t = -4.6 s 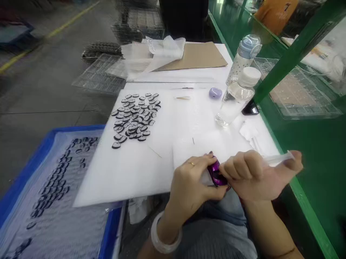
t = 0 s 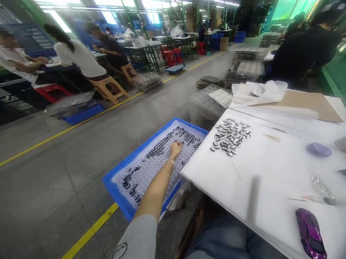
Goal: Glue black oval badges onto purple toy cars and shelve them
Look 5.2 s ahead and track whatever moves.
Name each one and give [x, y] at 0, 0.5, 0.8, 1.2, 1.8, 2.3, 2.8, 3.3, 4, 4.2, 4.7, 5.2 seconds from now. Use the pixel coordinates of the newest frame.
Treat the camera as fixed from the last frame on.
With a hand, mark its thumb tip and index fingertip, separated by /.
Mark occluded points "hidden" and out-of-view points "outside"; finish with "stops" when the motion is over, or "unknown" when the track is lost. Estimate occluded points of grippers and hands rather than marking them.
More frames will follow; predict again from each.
purple toy car: [310, 233] [310, 233] [310, 233] [310, 233] [310, 233] [310, 233] [310, 233] [310, 233] [310, 233] [310, 233] [310, 233] [319, 242]
black oval badge: hidden hidden hidden hidden [228, 186] [331, 250] [343, 258] outside outside outside [330, 258] [320, 245]

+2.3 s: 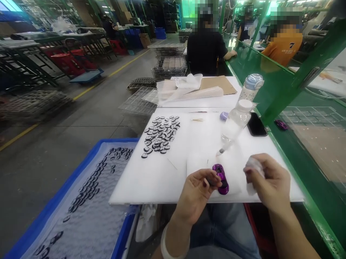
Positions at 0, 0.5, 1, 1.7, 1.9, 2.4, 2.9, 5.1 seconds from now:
purple toy car: [281, 124] [281, 124] [281, 124] [281, 124] [281, 124] [281, 124] [281, 124] [307, 162]
white wiping cloth: [253, 171] [226, 176] [225, 178] [243, 197] [248, 195] [239, 182] [237, 180] [244, 151]
black oval badge: [207, 183] [213, 182] [215, 182] [219, 186] [218, 185] [224, 184] [220, 180] hidden
left hand: [211, 177]/[215, 173] [213, 180]/[214, 173] [217, 182]/[216, 176] [219, 190]/[221, 182] [217, 190]/[219, 180] [223, 185]/[225, 179] [217, 181]/[221, 173] [220, 185]/[220, 180]
right hand: [246, 161]/[251, 163] [229, 183]/[224, 183] [232, 191]/[224, 187] [232, 185]/[236, 191] [244, 178]/[242, 186] [229, 181]/[227, 181] [229, 181]/[229, 182] [304, 164]/[316, 161]

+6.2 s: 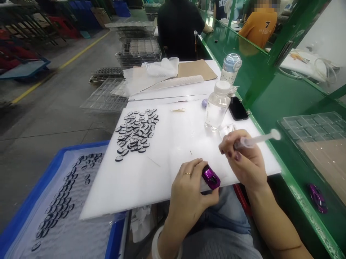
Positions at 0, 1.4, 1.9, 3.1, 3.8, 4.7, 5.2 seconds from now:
purple toy car: [211, 178] [198, 179] [199, 180] [203, 177] [205, 177] [206, 176] [206, 179]
clear glue syringe: [248, 143] [237, 151] [227, 191] [249, 164] [255, 185] [231, 143] [222, 129]
left hand: [210, 182]/[208, 163] [205, 188]/[199, 171] [205, 192]/[203, 171] [211, 187]/[204, 167] [214, 186]/[204, 167] [219, 186]/[204, 169] [219, 186]/[203, 173]
right hand: [228, 149]/[221, 143] [226, 144]/[224, 160] [218, 196]/[229, 203] [260, 156]/[236, 176] [262, 181]/[239, 191] unknown

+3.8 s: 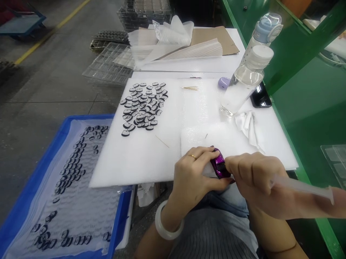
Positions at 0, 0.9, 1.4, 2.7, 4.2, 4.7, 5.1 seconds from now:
purple toy car: [220, 165] [222, 164] [220, 168] [221, 169] [215, 153] stops
clear glue syringe: [276, 181] [249, 134] [238, 116] stops
white wiping cloth: [249, 128] [249, 128] [249, 128] [249, 128] hidden [305, 51] [273, 59]
clear bottle with white cap: [244, 83] [244, 83] [244, 83] [244, 83] [244, 83] [244, 83] [248, 90]
left hand: [228, 176]/[219, 155] [235, 176]/[220, 157] [234, 176]/[218, 160] [232, 174]/[217, 162] [82, 167]/[76, 169] unknown

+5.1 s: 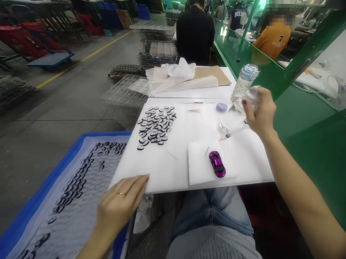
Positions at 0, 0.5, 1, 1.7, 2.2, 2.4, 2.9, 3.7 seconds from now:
white wiping cloth: [250, 97] [294, 96] [263, 124] [214, 167] [233, 171] [238, 168] [232, 171] [231, 172]
clear bottle with white cap: [238, 114] [261, 112] [248, 114] stops
black oval badge: hidden [146, 176] [200, 183] [208, 167] [216, 169] [217, 172] [218, 167] [217, 165]
left hand: [140, 184]/[144, 179] [149, 175]/[147, 175] [207, 184]/[207, 176] [213, 167]/[214, 162] [215, 170]/[216, 163] [221, 174]/[219, 167] [219, 169]/[218, 160] [214, 167]/[216, 159]
right hand: [248, 100]/[255, 92] [284, 101]/[283, 96] unknown

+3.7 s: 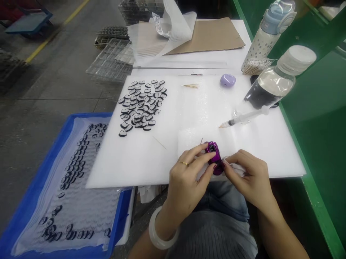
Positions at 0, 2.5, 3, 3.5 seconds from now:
purple toy car: [215, 158] outside stops
white wiping cloth: [232, 166] [262, 152] stops
right hand: [226, 163]/[225, 167] [275, 97]/[276, 96] [284, 97]/[280, 93] [235, 121]/[245, 111]

